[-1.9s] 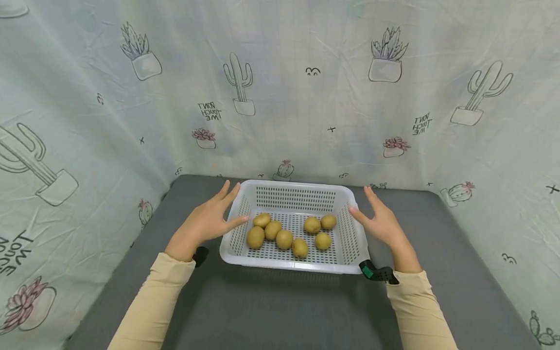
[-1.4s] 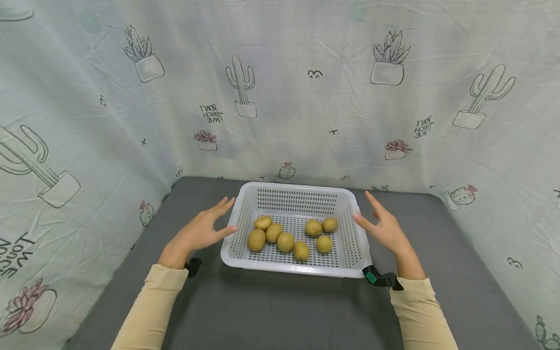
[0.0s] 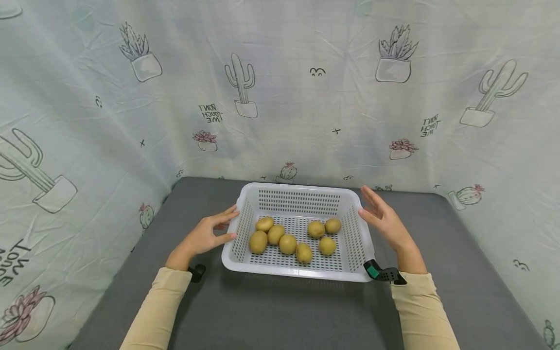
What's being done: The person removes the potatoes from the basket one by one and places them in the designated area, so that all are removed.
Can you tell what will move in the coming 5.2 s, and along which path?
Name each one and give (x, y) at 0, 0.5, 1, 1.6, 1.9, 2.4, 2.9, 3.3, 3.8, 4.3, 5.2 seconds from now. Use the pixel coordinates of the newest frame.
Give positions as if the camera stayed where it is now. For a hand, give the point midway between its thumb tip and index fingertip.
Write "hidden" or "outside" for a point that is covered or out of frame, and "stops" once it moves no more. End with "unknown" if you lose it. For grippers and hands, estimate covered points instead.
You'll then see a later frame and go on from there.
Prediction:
right hand: (360, 199) (356, 201) (351, 200) (342, 204) (340, 203) (336, 204) (331, 206) (327, 207) (326, 213) (327, 222) (330, 228)

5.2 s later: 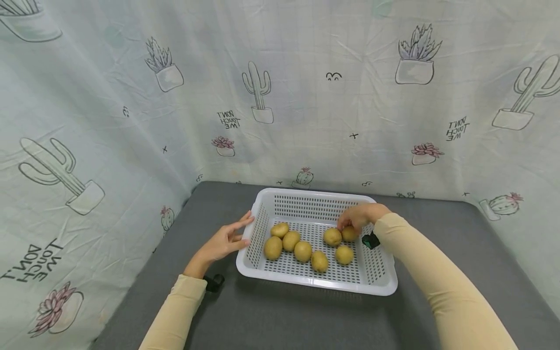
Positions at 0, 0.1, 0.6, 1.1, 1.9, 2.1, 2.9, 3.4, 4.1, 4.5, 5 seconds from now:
small brownish potato: (350, 233) (350, 234) (349, 234) (351, 231) (346, 227) (345, 225) (360, 212) (386, 207) (408, 226) (401, 237) (399, 241)
right hand: (347, 235) (347, 235) (348, 237) (349, 234) (344, 230) (344, 229) (359, 214) (385, 209) (407, 227) (400, 238) (398, 241)

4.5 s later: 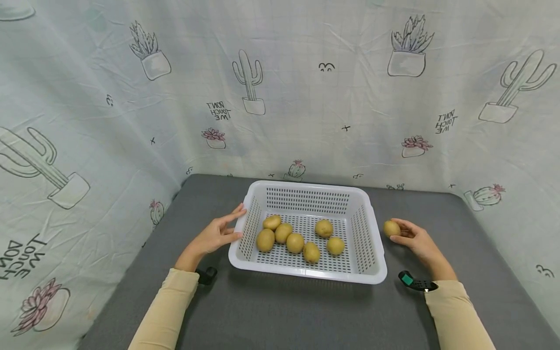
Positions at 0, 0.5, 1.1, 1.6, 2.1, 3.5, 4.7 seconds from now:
right hand: (390, 229) (388, 233) (392, 233) (397, 232) (405, 224) (344, 190) (316, 215)

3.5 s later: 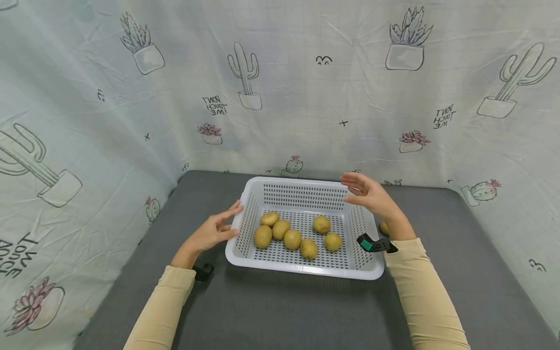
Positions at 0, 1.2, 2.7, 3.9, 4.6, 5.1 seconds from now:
oval yellow potato: (321, 224) (321, 224) (321, 225) (318, 220) (317, 216) (316, 205)
right hand: (342, 187) (313, 211) (317, 225) (314, 220) (313, 216) (312, 206)

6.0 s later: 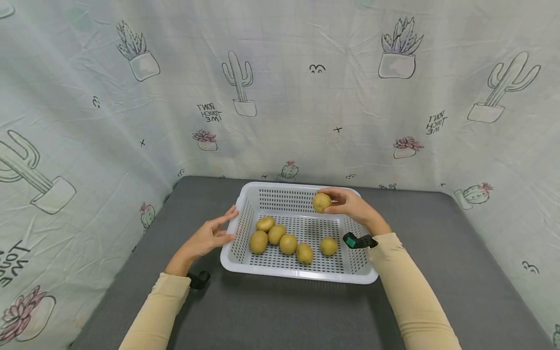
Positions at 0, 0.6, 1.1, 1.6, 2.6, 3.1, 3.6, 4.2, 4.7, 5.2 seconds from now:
oval yellow potato: (322, 202) (332, 202) (355, 203) (386, 214) (403, 232) stops
right hand: (318, 202) (331, 201) (356, 203) (388, 212) (403, 231) (401, 232) (400, 230) (400, 230) (409, 229) (413, 226)

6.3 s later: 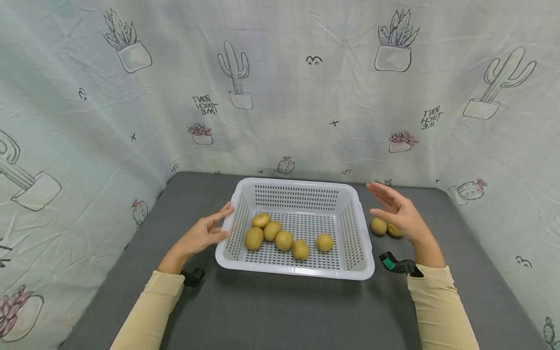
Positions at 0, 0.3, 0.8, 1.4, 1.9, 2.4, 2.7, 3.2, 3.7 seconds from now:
right hand: (370, 198) (351, 194) (326, 193) (313, 215) (314, 238) (318, 243) stops

